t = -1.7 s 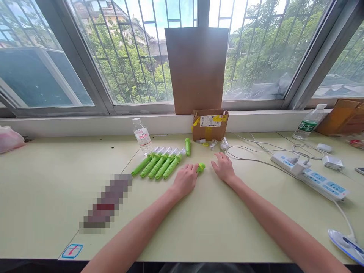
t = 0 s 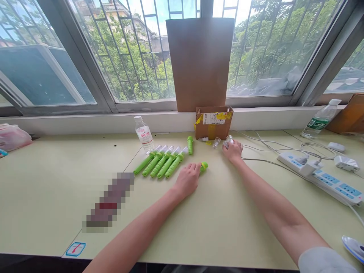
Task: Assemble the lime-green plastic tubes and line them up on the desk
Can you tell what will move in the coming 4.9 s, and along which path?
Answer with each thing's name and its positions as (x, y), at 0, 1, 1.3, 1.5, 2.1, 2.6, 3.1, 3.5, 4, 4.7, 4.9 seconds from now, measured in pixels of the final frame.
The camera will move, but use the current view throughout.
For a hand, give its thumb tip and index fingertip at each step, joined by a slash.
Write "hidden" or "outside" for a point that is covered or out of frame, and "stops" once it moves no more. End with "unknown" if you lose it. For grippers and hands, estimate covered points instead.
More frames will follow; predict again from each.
clear plastic cap: (229, 141) (220, 153) (219, 160) (220, 161) (217, 162) (217, 161) (216, 163) (217, 166) (215, 168) (218, 158) (215, 161)
left hand: (198, 174)/(202, 168) (199, 174)/(202, 168) (202, 176)/(207, 170) (203, 177)/(208, 170) (203, 175)/(207, 166) (202, 173)/(205, 165) (199, 170)/(201, 163) (200, 172)/(202, 167) (197, 170)/(202, 164) (194, 168)/(197, 161) (193, 169)/(198, 163)
right hand: (224, 145)/(226, 144) (217, 156)/(217, 158) (217, 158)/(213, 157) (217, 158)/(213, 158) (218, 157)/(212, 157) (217, 158)/(211, 157) (213, 163)/(210, 162) (214, 168)/(211, 166) (211, 167)/(211, 170) (229, 151)/(229, 158) (223, 156)/(222, 162)

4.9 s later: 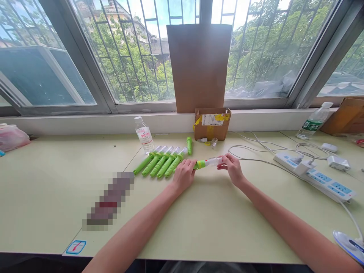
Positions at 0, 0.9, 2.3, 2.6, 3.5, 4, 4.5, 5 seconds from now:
lime-green plastic tube: (195, 165) (197, 173) stops
clear plastic cap: (214, 161) (214, 174) (214, 177) stops
left hand: (193, 169)/(197, 163) (200, 177)/(206, 169) (199, 175)/(203, 176) (202, 177)/(203, 171) (203, 176)/(203, 171) (203, 178)/(200, 175) stops
right hand: (222, 156)/(221, 162) (207, 177)/(204, 169) (206, 180)/(211, 180) (209, 176)/(211, 174) stops

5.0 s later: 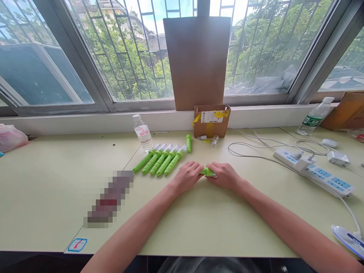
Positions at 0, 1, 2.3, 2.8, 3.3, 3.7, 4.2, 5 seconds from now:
right hand: (210, 174)/(209, 172) (206, 177)/(209, 174) (206, 180)/(211, 179) (206, 176)/(205, 171) (209, 175)/(203, 171) (207, 179)/(204, 170) (207, 176)/(211, 179) (210, 172)/(204, 168)

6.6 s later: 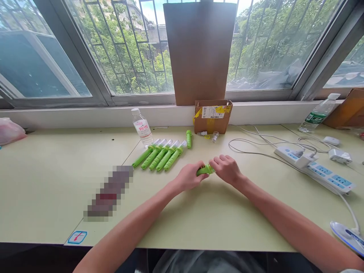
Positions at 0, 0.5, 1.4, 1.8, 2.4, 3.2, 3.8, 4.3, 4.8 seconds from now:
lime-green plastic tube: (199, 171) (200, 174) (194, 164) (189, 161) (182, 159) (182, 159) (177, 162) stops
clear plastic cap: hidden hidden (212, 156) (203, 154) (192, 148) stops
left hand: (207, 175)/(203, 173) (200, 179)/(198, 183) (199, 167)/(190, 166) (192, 162)/(186, 161) (189, 161)/(185, 156) (199, 167)/(200, 159) (197, 166)/(196, 156) (197, 166)/(197, 158) (198, 166)/(200, 160)
right hand: (217, 162)/(215, 166) (215, 160)/(213, 165) (218, 156)/(218, 153) (224, 149)/(228, 157) (229, 146)/(234, 153) (234, 143)/(236, 150) (236, 142)/(231, 143) stops

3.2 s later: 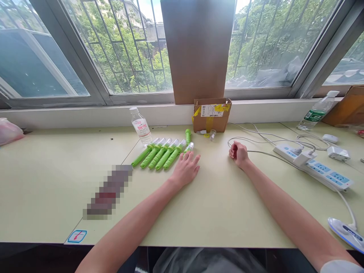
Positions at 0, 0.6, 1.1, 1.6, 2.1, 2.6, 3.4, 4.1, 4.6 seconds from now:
lime-green plastic tube: (188, 136) (188, 136) (188, 136) (188, 136) (188, 136) (188, 137) (195, 135) (193, 138) (203, 152)
left hand: (198, 166)/(200, 157) (196, 164)/(195, 155) (197, 164)/(197, 156) (197, 165)/(200, 159) (199, 165)/(202, 162) stops
right hand: (233, 142)/(235, 149) (235, 140)/(230, 142) (235, 140)/(230, 141) (234, 140)/(229, 142) (215, 145)/(214, 146) (189, 137)/(187, 141) (196, 139)/(197, 134) (198, 143)/(200, 141) (209, 160)/(211, 160)

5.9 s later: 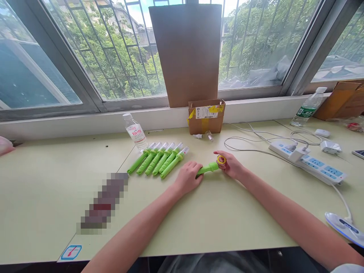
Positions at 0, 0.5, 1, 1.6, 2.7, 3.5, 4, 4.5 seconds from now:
lime-green plastic tube: (206, 169) (206, 169) (204, 167) (204, 167) (205, 165) (202, 163) (205, 164) (204, 165)
yellow plastic ring: (221, 160) (222, 162) (224, 158) (223, 155) (218, 157) (212, 157) (215, 159) (215, 159)
left hand: (200, 175)/(202, 170) (201, 175)/(202, 171) (200, 173)/(200, 169) (200, 172)/(200, 169) (200, 171)/(200, 167) stops
right hand: (218, 152)/(216, 153) (217, 151)/(217, 152) (219, 150)/(221, 151) (223, 152)/(222, 148) (215, 158)/(215, 156) (215, 157)/(211, 158) (217, 159)/(214, 159) (217, 161)/(215, 160)

